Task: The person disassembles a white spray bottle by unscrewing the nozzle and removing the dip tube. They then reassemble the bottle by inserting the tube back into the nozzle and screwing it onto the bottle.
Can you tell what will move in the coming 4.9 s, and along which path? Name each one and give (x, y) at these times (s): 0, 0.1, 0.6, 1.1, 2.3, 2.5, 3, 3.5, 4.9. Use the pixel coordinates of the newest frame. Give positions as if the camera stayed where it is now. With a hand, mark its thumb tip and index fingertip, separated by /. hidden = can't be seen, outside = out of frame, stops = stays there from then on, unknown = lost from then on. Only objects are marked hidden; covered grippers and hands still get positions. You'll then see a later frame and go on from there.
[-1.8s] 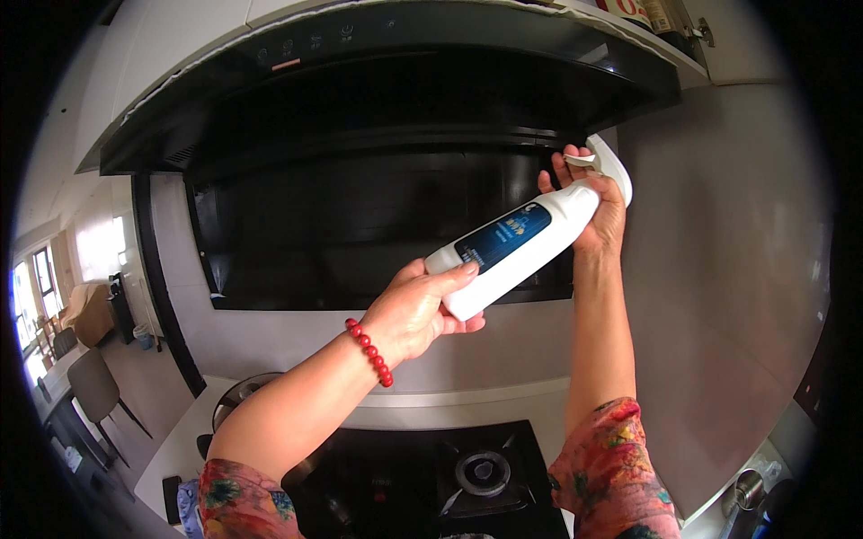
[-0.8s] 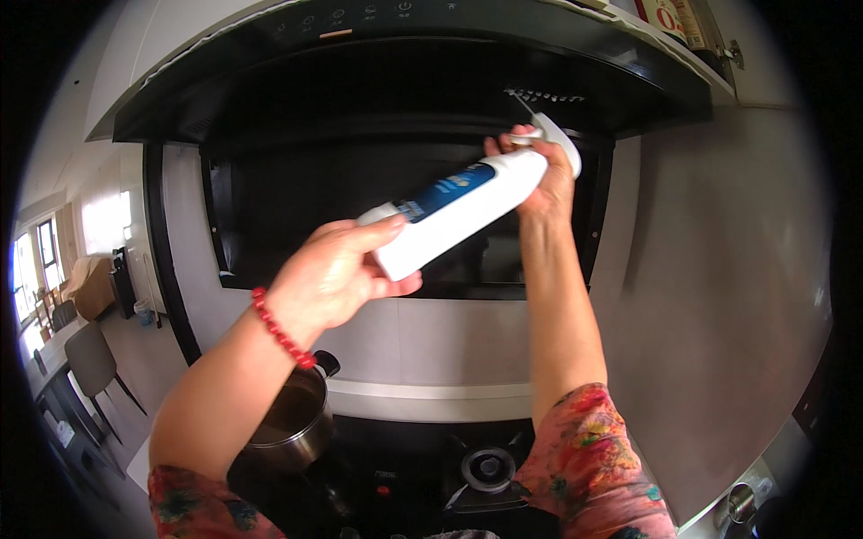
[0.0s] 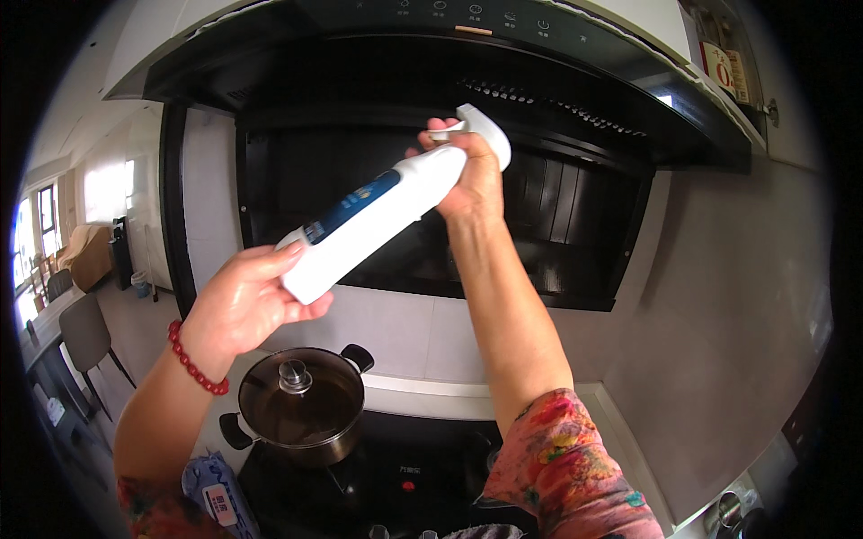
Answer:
white spray bottle with blue label: (367, 222) (357, 230) (278, 209) (265, 197) (335, 305) (429, 404) (508, 503) (553, 490) (668, 288)
white trigger spray nozzle with dip tube: (485, 132) (478, 136) (395, 101) (364, 96) (425, 190) (549, 290) (636, 406) (656, 390) (642, 188)
left hand: (296, 244)/(323, 250) (291, 248)/(318, 254) (210, 237)/(238, 241) (201, 220)/(230, 224) (287, 345)/(307, 335) (380, 444)/(391, 410) (452, 531)/(466, 493) (494, 524)/(466, 458) (680, 294)/(679, 268)
right hand: (449, 136)/(454, 122) (444, 143)/(453, 126) (352, 112)/(362, 98) (331, 103)/(338, 94) (395, 206)/(396, 184) (521, 318)/(516, 279) (602, 445)/(601, 389) (619, 427)/(628, 361) (633, 214)/(655, 191)

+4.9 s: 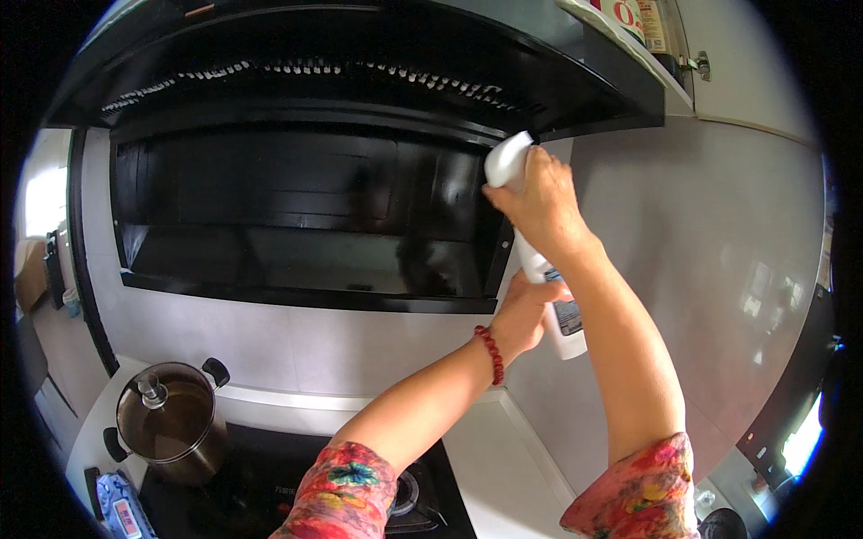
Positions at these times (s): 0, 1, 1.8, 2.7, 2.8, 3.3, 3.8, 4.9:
white spray bottle with blue label: (550, 286) (437, 293) (530, 265) (336, 226) (339, 224) (378, 206) (429, 215) (419, 354)
white trigger spray nozzle with dip tube: (507, 159) (324, 182) (462, 147) (258, 153) (262, 157) (306, 132) (360, 134) (470, 256)
left hand: (568, 292)/(569, 258) (366, 194)/(385, 164) (501, 162)/(504, 152) (281, 157)/(295, 143) (284, 161)/(296, 147) (334, 136)/(340, 127) (386, 140)/(398, 130) (468, 278)/(445, 254)
right hand: (493, 193)/(528, 163) (491, 320)/(465, 307) (561, 304)/(550, 286) (357, 240)/(364, 228) (355, 236)/(362, 221) (390, 229)/(401, 211) (442, 239)/(451, 223) (441, 269)/(450, 257)

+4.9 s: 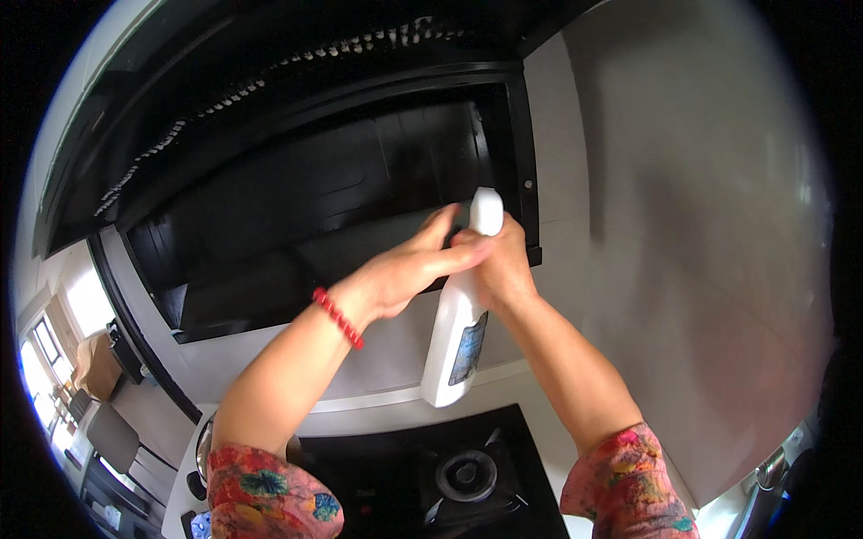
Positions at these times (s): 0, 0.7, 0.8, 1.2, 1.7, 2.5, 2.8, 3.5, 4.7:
white spray bottle with blue label: (457, 337) (443, 214) (434, 205) (421, 173) (420, 177) (443, 287) (434, 320) (448, 357) (423, 394)
white trigger spray nozzle with dip tube: (487, 212) (519, 125) (516, 123) (504, 105) (511, 100) (477, 156) (459, 169) (466, 234) (440, 315)
left hand: (481, 240)/(461, 218) (394, 225)/(408, 237) (389, 212)/(400, 223) (379, 179)/(388, 189) (373, 184)/(384, 193) (398, 325)/(425, 317) (391, 358)/(422, 346) (395, 397)/(424, 382) (378, 423)/(405, 407)
right hand: (457, 237)/(465, 220) (493, 137)/(491, 121) (490, 132)/(488, 115) (483, 111)/(472, 101) (488, 107)/(474, 96) (510, 145)/(451, 150) (493, 162)/(439, 144) (503, 243)/(439, 225) (467, 334)/(449, 296)

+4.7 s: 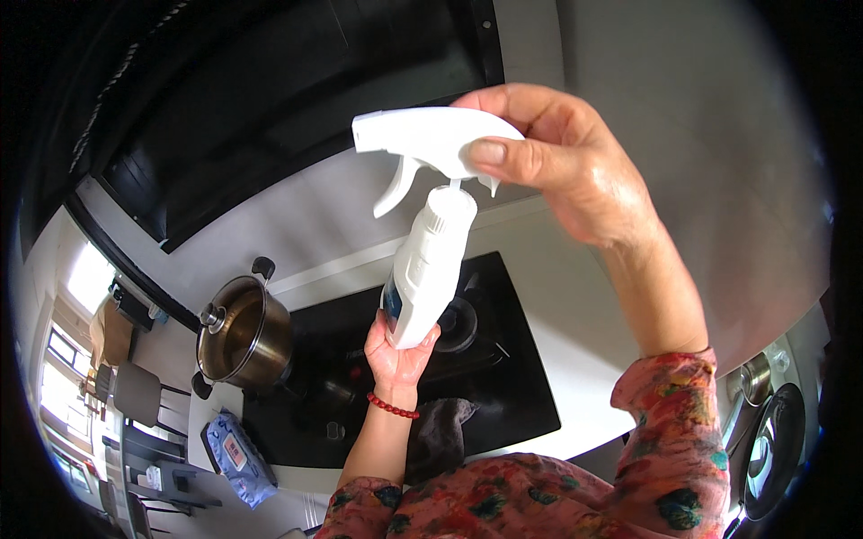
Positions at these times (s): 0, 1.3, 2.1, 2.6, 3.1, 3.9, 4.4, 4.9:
white spray bottle with blue label: (426, 269) (401, 271) (404, 285) (411, 287) (438, 302) (435, 295) (433, 297) (407, 327)
white trigger spray nozzle with dip tube: (437, 137) (398, 121) (406, 145) (397, 171) (482, 210) (472, 191) (470, 174) (378, 234)
left hand: (374, 307)/(405, 286) (349, 329)/(366, 303) (358, 341)/(358, 310) (364, 335)/(381, 314) (377, 340)/(384, 311) (383, 340)/(401, 323) (381, 342)/(408, 322) (368, 359)/(392, 335)
right hand: (477, 159)/(451, 118) (428, 156)/(406, 107) (408, 165)/(431, 158) (491, 222)/(396, 146) (423, 211)/(454, 177) (512, 174)/(409, 144) (483, 217)/(412, 136) (425, 276)/(340, 196)

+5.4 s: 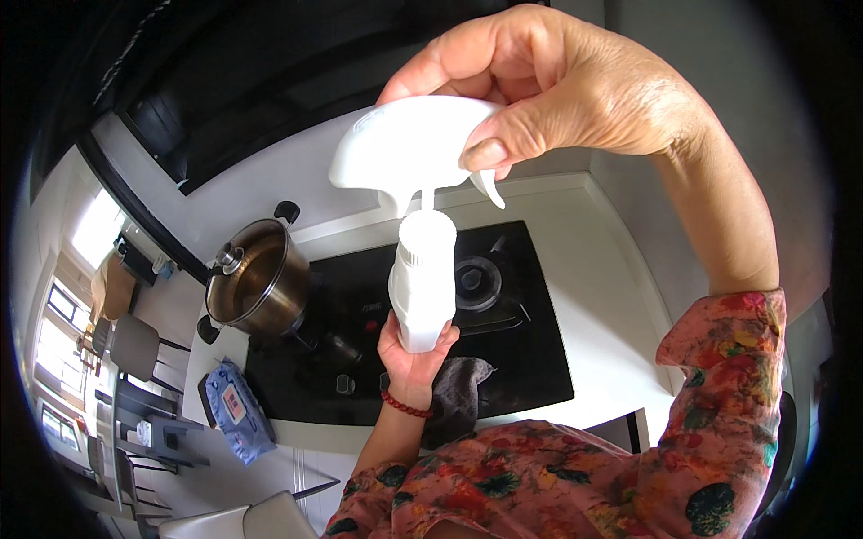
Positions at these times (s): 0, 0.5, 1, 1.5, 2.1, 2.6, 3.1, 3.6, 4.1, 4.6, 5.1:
white spray bottle with blue label: (423, 280) (425, 277) (421, 256) (409, 250) (433, 256) (546, 288) (641, 338) (628, 343) (655, 341) stops
white trigger spray nozzle with dip tube: (415, 141) (404, 161) (410, 88) (391, 72) (429, 83) (614, 161) (707, 258) (682, 287) (683, 295) (697, 291) (693, 256)
left hand: (391, 309)/(416, 288) (392, 308)/(417, 286) (396, 309)/(432, 292) (388, 317)/(427, 297) (404, 312)/(443, 296) (493, 317)/(531, 315) (597, 354)/(611, 370) (602, 351)/(606, 352) (641, 300)/(643, 264) (693, 303)/(697, 279) (703, 277)/(694, 250)
right hand: (470, 184)/(388, 114) (435, 161)/(407, 132) (448, 67)/(436, 84) (419, 43)/(413, 61) (475, 77)/(453, 74) (644, 197)/(602, 179) (711, 280)/(689, 269) (679, 304)/(666, 292) (678, 317)/(665, 301) (656, 333)/(658, 302) (650, 332)/(658, 305)

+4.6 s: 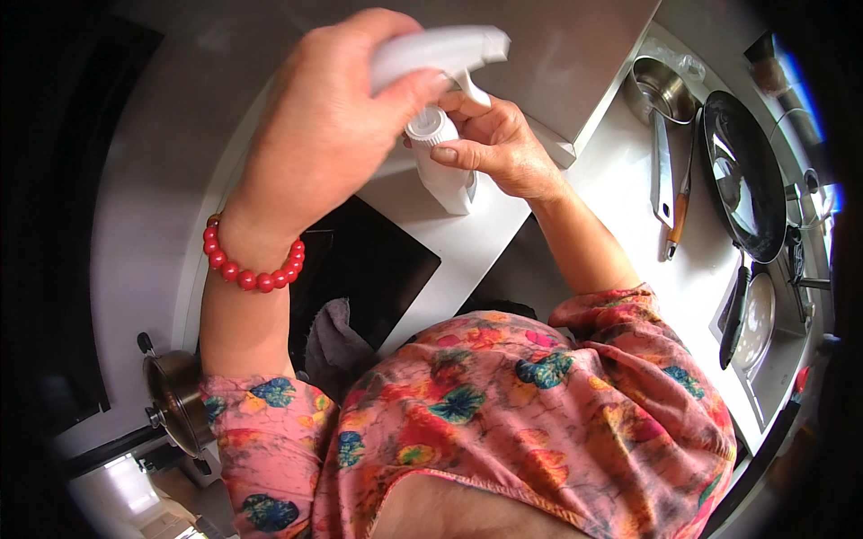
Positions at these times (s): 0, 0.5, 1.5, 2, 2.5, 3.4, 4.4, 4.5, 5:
white spray bottle with blue label: (446, 170) (447, 169) (434, 153) (432, 134) (430, 136) (448, 159) (434, 148) (432, 148) (446, 171)
white trigger spray nozzle with dip tube: (434, 57) (348, 32) (399, 60) (424, 49) (437, 75) (408, 98) (385, 88) (387, 86) (409, 129)
left hand: (437, 79)/(423, 41) (390, 39)/(357, 19) (417, 79)/(396, 62) (436, 72)/(405, 66) (432, 100)/(435, 64) (413, 137)/(457, 62) (416, 80)/(376, 57) (412, 85)/(381, 59) (393, 141)/(459, 112)
right hand: (438, 151)/(419, 107) (426, 158)/(420, 111) (407, 149)/(412, 113) (405, 144)/(414, 108) (408, 147)/(416, 113) (423, 146)/(402, 111) (404, 142)/(393, 101) (402, 142)/(391, 102) (412, 141)/(393, 102)

